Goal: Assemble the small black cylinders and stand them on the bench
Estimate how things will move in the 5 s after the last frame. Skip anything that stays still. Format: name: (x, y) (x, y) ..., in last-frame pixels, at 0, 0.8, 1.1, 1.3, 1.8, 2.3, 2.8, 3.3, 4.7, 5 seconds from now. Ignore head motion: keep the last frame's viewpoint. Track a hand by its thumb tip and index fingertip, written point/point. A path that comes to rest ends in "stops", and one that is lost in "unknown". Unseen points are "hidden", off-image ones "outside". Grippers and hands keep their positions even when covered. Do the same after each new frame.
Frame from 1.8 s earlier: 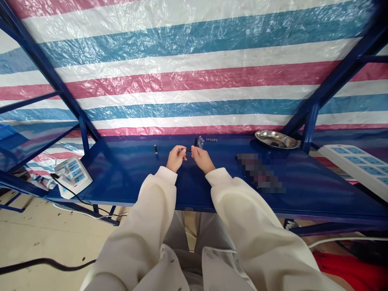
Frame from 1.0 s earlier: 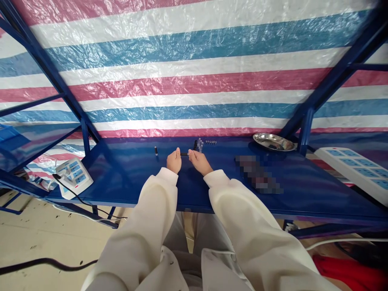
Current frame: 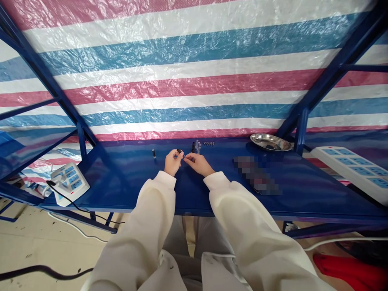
small black cylinder: (154, 154) (154, 154) (154, 154) (154, 154) (153, 152) (167, 150) (177, 149) (177, 150) (190, 156) (193, 158)
small black cylinder: (180, 154) (191, 155) (192, 154) (192, 153) hidden hidden hidden hidden hidden hidden
small clear plastic tube: (184, 158) (199, 155) (199, 155) (199, 155) hidden hidden hidden hidden hidden hidden
left hand: (184, 151)/(182, 154) (195, 157)/(191, 161) (193, 158)/(192, 160) (195, 158)/(191, 159) (162, 148)/(145, 147) (171, 144)/(170, 148) (180, 149)/(181, 148) (182, 149)/(181, 148) (195, 160)/(195, 158) (196, 160)/(195, 163)
right hand: (184, 160)/(185, 161) (198, 157)/(199, 159) (198, 157)/(198, 159) (198, 158)/(199, 159) (195, 159)/(198, 163) (187, 155)/(189, 161) (184, 156)/(184, 161) (187, 153)/(186, 158) (200, 160)/(199, 161) (199, 161)/(199, 162)

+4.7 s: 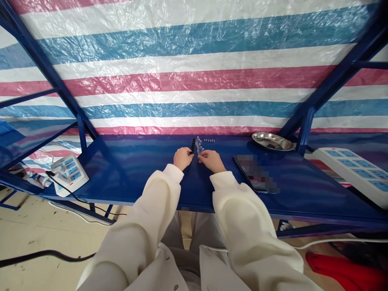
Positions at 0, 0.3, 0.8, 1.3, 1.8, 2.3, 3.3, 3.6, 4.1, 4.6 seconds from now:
small black cylinder: (190, 153) (192, 155) (190, 154) (188, 153) (186, 151) (188, 151) (189, 152) (182, 152) (145, 148) (146, 148)
left hand: (194, 156)/(194, 154) (196, 157)/(195, 159) (190, 157)/(190, 152) (192, 158)/(194, 151) (191, 150)/(190, 150) (193, 150)/(194, 147) (195, 153)/(194, 153) (190, 153)/(187, 155) (148, 152)/(146, 153) (148, 154)/(146, 154)
right hand: (200, 157)/(198, 158) (198, 158)/(198, 159) (198, 160)/(200, 158) (198, 160)/(199, 158) (198, 159)/(197, 159) (196, 160)/(196, 160) (192, 157)/(194, 158) (190, 157)/(190, 155) (193, 154)/(192, 153) (206, 151)/(206, 149)

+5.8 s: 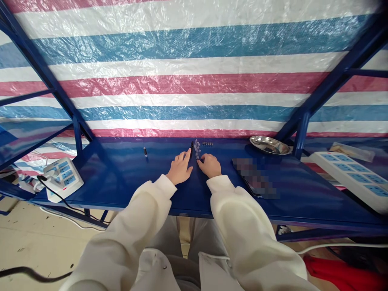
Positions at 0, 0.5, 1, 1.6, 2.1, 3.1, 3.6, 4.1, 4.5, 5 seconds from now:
small black cylinder: (191, 150) (191, 150) (189, 156) (187, 155) (187, 159) (188, 159) (188, 159) (184, 158) (155, 146) (149, 152)
left hand: (190, 167)/(190, 150) (188, 160)/(191, 154) (187, 159)/(189, 159) (188, 156)/(189, 153) (191, 158)/(192, 159) (191, 159)/(192, 159) (191, 159)/(192, 158) (185, 157)/(184, 157) (156, 143)/(155, 143) (150, 150)/(149, 149)
right hand: (199, 160)/(201, 160) (198, 160)/(201, 159) (197, 158)/(198, 158) (195, 161)/(195, 162) (196, 162)/(195, 162) (192, 162)/(192, 163) (191, 162)/(192, 163) (186, 162)/(186, 161) (185, 161)/(186, 164) (187, 159)/(188, 164)

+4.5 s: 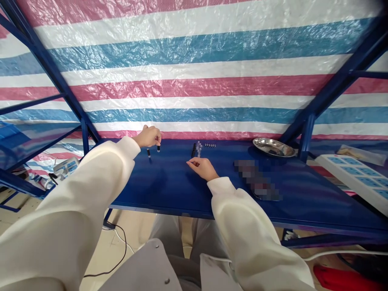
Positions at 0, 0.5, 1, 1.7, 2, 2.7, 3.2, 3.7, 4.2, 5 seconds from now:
small black cylinder: (158, 147) (153, 153) stops
small black cylinder: hidden hidden hidden hidden (193, 151) (194, 148) (181, 153) stops
left hand: (159, 144)/(158, 144) (154, 151)/(153, 150) (153, 150)/(152, 149) (160, 142)/(159, 142) (184, 157)/(191, 149) (190, 155)/(194, 149) (180, 150)/(181, 151) (177, 152)/(178, 152) (178, 152)/(179, 151) (180, 151)/(181, 151)
right hand: (187, 162)/(188, 165) (189, 160)/(190, 165) (189, 160)/(190, 165) (191, 160)/(192, 165) (197, 160)/(195, 160) (196, 161)/(195, 156) (193, 161)/(194, 155) (193, 163)/(193, 158) (197, 153)/(196, 152) (199, 150)/(198, 151)

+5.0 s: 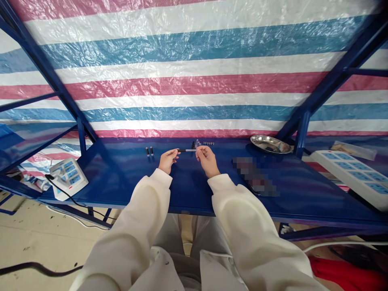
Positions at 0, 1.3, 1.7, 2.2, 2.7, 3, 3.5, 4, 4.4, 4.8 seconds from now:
small black cylinder: (181, 150) (184, 157) (185, 159) (185, 160) (185, 163) (185, 162) (179, 155) (158, 150) stops
small clear plastic tube: (190, 150) (197, 148) stops
left hand: (179, 149)/(179, 149) (187, 158)/(188, 156) (188, 161)/(189, 158) (188, 161)/(188, 160) (188, 162)/(188, 161) (189, 162)/(189, 161) (177, 153)/(177, 152) (158, 145)/(157, 147) (155, 147)/(156, 148) (153, 147)/(154, 148)
right hand: (198, 149)/(197, 149) (195, 153)/(192, 155) (198, 154)/(194, 155) (197, 154)/(194, 155) (197, 153)/(194, 155) (198, 154)/(195, 154) (197, 154)/(195, 156) stops

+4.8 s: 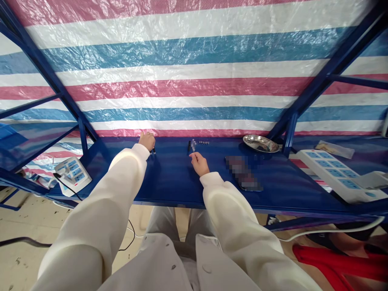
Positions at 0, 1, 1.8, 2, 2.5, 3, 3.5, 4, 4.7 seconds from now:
small black cylinder: (189, 147) (189, 147) (189, 147) (190, 146) (188, 147) (178, 155) stops
left hand: (152, 146)/(153, 147) (152, 148)/(156, 145) (188, 156)/(191, 142) (188, 153)/(193, 143) (184, 149)/(188, 146) (179, 154)/(180, 154) (180, 155)/(180, 153) (176, 152)/(175, 152) (181, 155)/(179, 155)
right hand: (192, 154)/(189, 157) (191, 155)/(189, 157) (193, 155)/(191, 158) (193, 155)/(192, 158) (194, 156)/(193, 158) (193, 153)/(195, 152) (194, 151)/(194, 151) (185, 156)/(185, 157) (188, 157)/(187, 158)

